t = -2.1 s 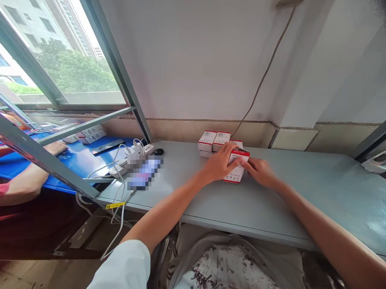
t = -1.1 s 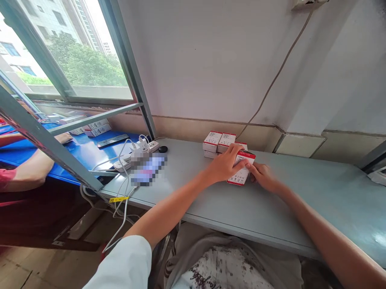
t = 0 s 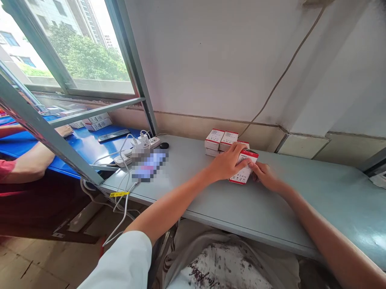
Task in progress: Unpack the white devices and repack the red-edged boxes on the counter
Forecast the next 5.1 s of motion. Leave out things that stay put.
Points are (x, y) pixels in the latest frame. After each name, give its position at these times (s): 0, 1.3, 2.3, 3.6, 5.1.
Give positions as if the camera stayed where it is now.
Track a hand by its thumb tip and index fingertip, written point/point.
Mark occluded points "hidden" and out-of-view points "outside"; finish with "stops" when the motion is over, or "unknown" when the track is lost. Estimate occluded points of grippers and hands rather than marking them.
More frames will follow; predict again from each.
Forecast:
right hand: (248, 162)/(251, 176) (248, 163)/(248, 168) (248, 161)/(249, 151) stops

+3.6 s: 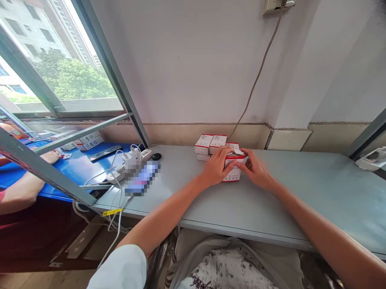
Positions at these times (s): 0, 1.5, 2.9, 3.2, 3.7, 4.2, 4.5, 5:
right hand: (237, 163)/(239, 152) (237, 163)/(238, 152) (237, 163)/(237, 157) (237, 164)/(238, 166) (237, 163)/(236, 168) stops

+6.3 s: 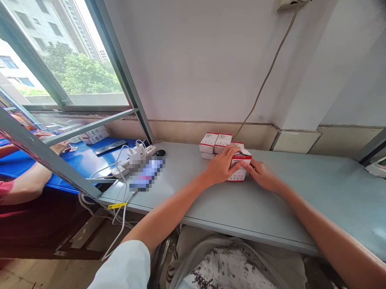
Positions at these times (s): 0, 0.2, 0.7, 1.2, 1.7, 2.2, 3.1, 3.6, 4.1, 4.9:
right hand: (242, 163)/(241, 169) (242, 163)/(242, 169) (242, 163)/(243, 171) (242, 162)/(247, 174) (241, 164)/(243, 173) (241, 164)/(243, 174) (241, 164)/(243, 173) (241, 164)/(244, 174) (241, 164)/(244, 174) (242, 164)/(247, 175)

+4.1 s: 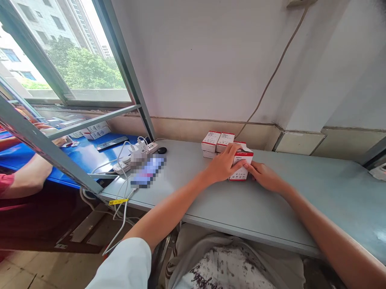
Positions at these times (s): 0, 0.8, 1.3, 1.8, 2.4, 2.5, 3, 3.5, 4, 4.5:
right hand: (243, 163)/(246, 173) (244, 163)/(249, 175) (245, 163)/(250, 175) (245, 163)/(250, 175) (244, 163)/(250, 175) (244, 163)/(250, 175) (244, 163)/(249, 175) (244, 163)/(250, 176) (244, 163)/(250, 176) (245, 163)/(244, 162)

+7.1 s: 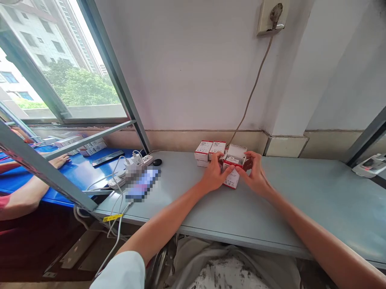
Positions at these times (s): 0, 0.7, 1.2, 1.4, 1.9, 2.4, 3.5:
left hand: (233, 166)/(223, 157) (234, 168)/(229, 158) (238, 174)/(235, 160) (238, 175)/(235, 160) (238, 172)/(235, 154) (238, 173)/(238, 152) (234, 169)/(234, 160)
right hand: (236, 167)/(243, 155) (243, 162)/(245, 161) (242, 164)/(240, 159) (241, 161)/(241, 159) (241, 158)/(239, 160) (240, 159)/(241, 163) (238, 165)/(237, 169)

